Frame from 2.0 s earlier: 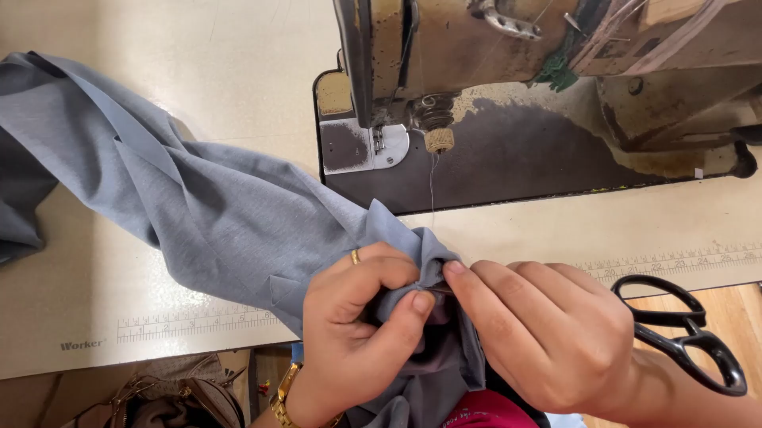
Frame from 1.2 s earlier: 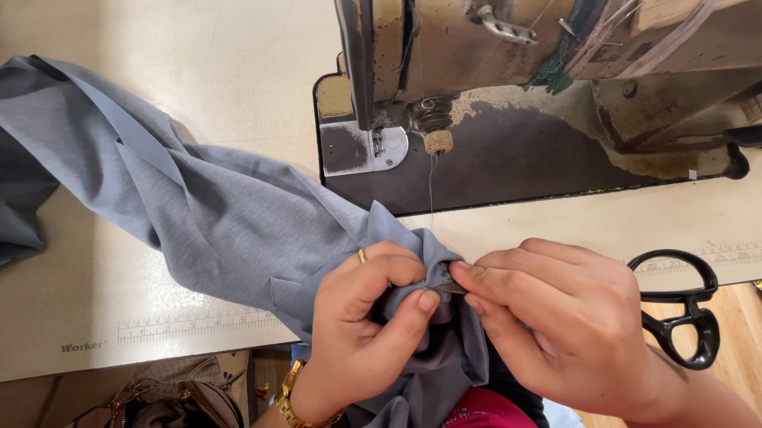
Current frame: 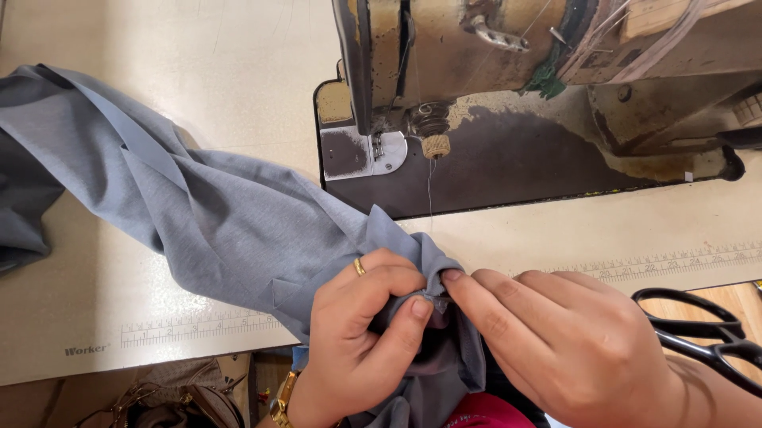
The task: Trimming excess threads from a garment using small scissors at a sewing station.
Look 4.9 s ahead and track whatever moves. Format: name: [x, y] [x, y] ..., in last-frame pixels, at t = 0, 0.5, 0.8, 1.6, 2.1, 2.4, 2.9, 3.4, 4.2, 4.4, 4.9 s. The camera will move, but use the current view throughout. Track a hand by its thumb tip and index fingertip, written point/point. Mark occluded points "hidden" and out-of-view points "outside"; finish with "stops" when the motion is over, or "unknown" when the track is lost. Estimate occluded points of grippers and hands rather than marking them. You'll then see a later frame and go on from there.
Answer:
black-handled scissors: [669, 334] [660, 331] [657, 320] [654, 320] [610, 281] [542, 297] [536, 270] [595, 218] [648, 333] [654, 329] [646, 314]
left hand: [423, 295]/[423, 305] [442, 308]/[424, 303] [435, 305]/[423, 307] [438, 303]/[425, 307] [438, 303]/[422, 302] [427, 299]/[421, 307] [433, 311]/[427, 323] [399, 256]/[399, 271] [419, 269]/[416, 286] [420, 268]/[416, 286] [425, 274]/[416, 289]
right hand: [479, 318]/[452, 276] [477, 318]/[453, 276] [473, 321]/[451, 278] [496, 309]/[449, 285] [459, 299]/[464, 300] [477, 294]/[480, 296] [474, 278]/[474, 277] [489, 215]/[459, 216] [483, 289]/[451, 252] [476, 283]/[452, 248] [474, 273]/[444, 248]

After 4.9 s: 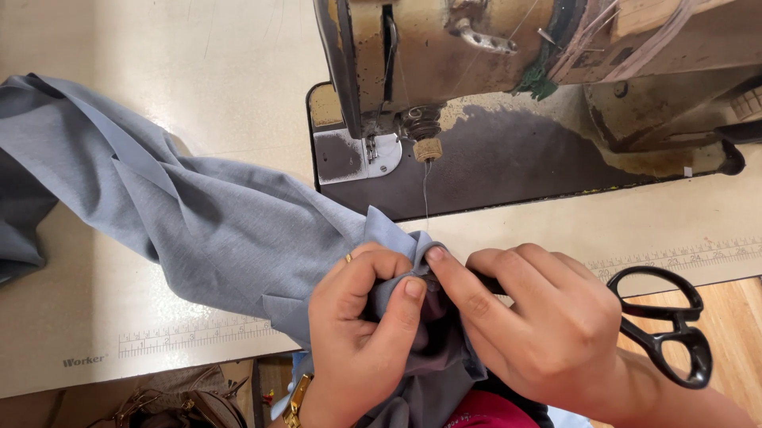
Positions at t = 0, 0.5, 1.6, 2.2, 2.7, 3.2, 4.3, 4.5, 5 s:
black-handled scissors: [637, 319] [624, 288] [579, 263] [620, 313] [618, 303] [623, 299] [492, 291] [485, 288] [482, 236]
left hand: [416, 280]/[408, 295] [419, 281]/[415, 295] [376, 264]/[370, 287] [403, 280]/[395, 299] [412, 283]/[402, 302] [418, 289]/[410, 301] [443, 302]/[415, 308] [422, 290]/[413, 307] [393, 281]/[384, 296]
right hand: [464, 279]/[434, 254] [462, 278]/[444, 265] [480, 275]/[444, 265] [468, 301]/[442, 262] [471, 291]/[446, 265] [471, 287]/[442, 269] [455, 294]/[455, 304] [451, 295]/[450, 301] [444, 252]/[423, 228]

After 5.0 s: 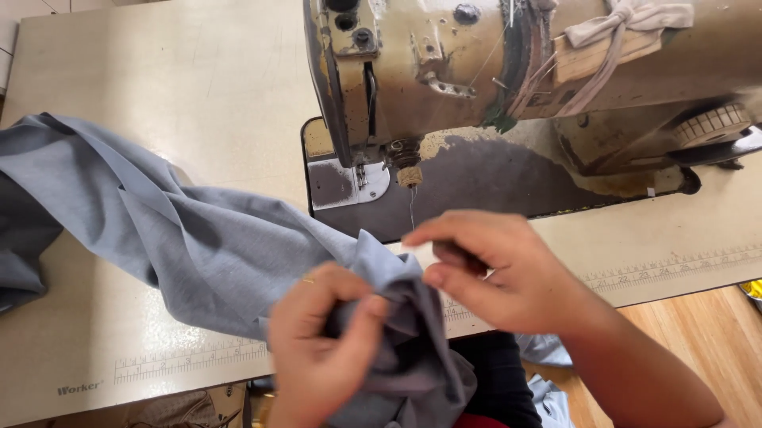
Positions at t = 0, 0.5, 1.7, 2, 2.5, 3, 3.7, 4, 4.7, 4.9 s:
blue-grey garment: [264, 267] [232, 246] [258, 273] [259, 273] [261, 272] [269, 269] stops
black-handled scissors: [458, 254] [495, 254] [555, 337] [551, 327] [558, 327] [570, 308] [569, 322] [455, 272] [585, 324] [587, 321]
left hand: [380, 297]/[372, 312] [341, 264]/[337, 270] [363, 295]/[357, 308] [367, 299]/[359, 317] [372, 301]/[369, 314] [384, 299]/[381, 314] [398, 305]/[396, 309] [396, 305]/[399, 307] [384, 299]/[389, 295] [392, 300]/[395, 300]
right hand: [425, 269]/[406, 248] [487, 262]/[451, 225] [428, 298]/[392, 283] [431, 299]/[389, 281] [433, 303]/[397, 286] [438, 297]/[409, 289] [423, 309]/[410, 277] [420, 285]/[420, 298] [444, 306]/[407, 271] [448, 305]/[408, 274]

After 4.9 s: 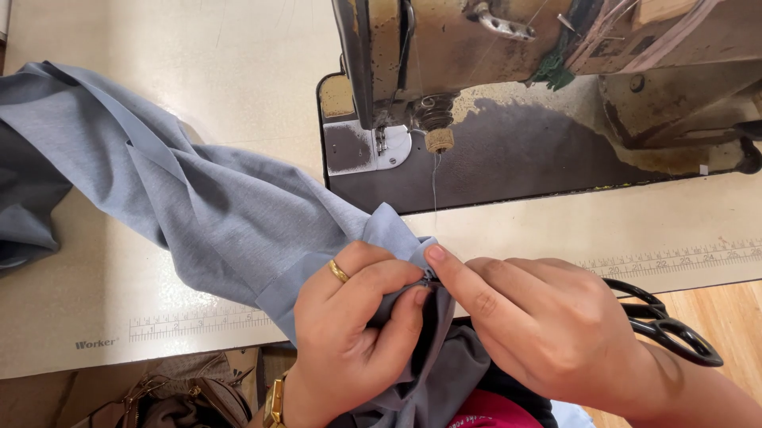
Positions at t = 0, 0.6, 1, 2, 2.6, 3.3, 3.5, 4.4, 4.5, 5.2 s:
black-handled scissors: [641, 317] [621, 278] [629, 271] [515, 264] [612, 300] [641, 303] [635, 302] [629, 305] [627, 301] [637, 315]
left hand: [414, 281]/[418, 280] [426, 274]/[426, 273] [442, 279]/[435, 284] [439, 275]/[429, 284] [406, 247]/[407, 252] [412, 253]/[408, 251] [414, 256]/[408, 258] [414, 263]/[410, 274] [416, 265]/[410, 280] [414, 266]/[408, 267]
right hand: [475, 289]/[433, 253] [453, 274]/[459, 258] [470, 262]/[465, 243] [459, 265]/[451, 267] [470, 276]/[419, 238] [470, 266]/[420, 226] [466, 265]/[421, 228] [470, 271]/[426, 234] [473, 269]/[431, 235] [472, 273]/[435, 239]

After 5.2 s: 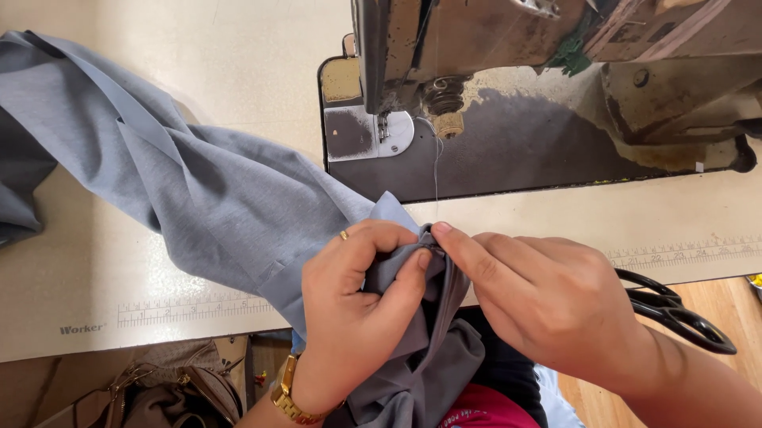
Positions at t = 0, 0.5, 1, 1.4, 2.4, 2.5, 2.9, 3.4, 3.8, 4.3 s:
blue-grey garment: [279, 228] [281, 227] [280, 227] [279, 225] [294, 224] [296, 221] [292, 223] [283, 223] stops
black-handled scissors: [645, 303] [641, 303] [622, 292] [641, 298] [648, 252] [641, 252] [631, 245] [619, 262] [632, 307] [640, 323]
left hand: [419, 253]/[413, 254] [421, 260]/[421, 254] [425, 252]/[423, 252] [413, 252]/[415, 245] [424, 271]/[449, 273] [424, 269]/[447, 268] [424, 283]/[444, 272] [424, 263]/[422, 263] [410, 234]/[409, 248] [410, 239]/[408, 256]
right hand: [477, 261]/[441, 226] [485, 262]/[444, 226] [478, 257]/[441, 223] [490, 276]/[453, 233] [484, 265]/[453, 236] [482, 269]/[462, 266] [485, 258]/[476, 256] [477, 227]/[461, 220] [486, 321]/[450, 292] [465, 279]/[439, 228]

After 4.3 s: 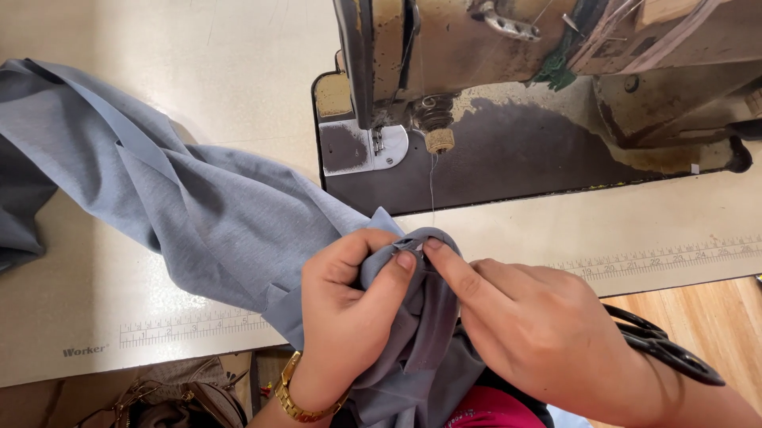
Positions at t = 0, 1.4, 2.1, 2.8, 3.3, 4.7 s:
blue-grey garment: [276, 241] [283, 243] [283, 247] [286, 258] [292, 255] [290, 247]
black-handled scissors: [637, 335] [650, 328] [666, 301] [618, 251] [597, 262] [618, 229]
left hand: [406, 254]/[405, 271] [421, 267]/[417, 274] [422, 268]/[426, 270] [398, 263]/[414, 246] [413, 294]/[422, 273] [432, 232]/[430, 232]
right hand: [462, 293]/[434, 243] [473, 282]/[437, 238] [477, 284]/[465, 257] [456, 249]/[424, 214] [454, 268]/[435, 260] [488, 192]/[493, 165]

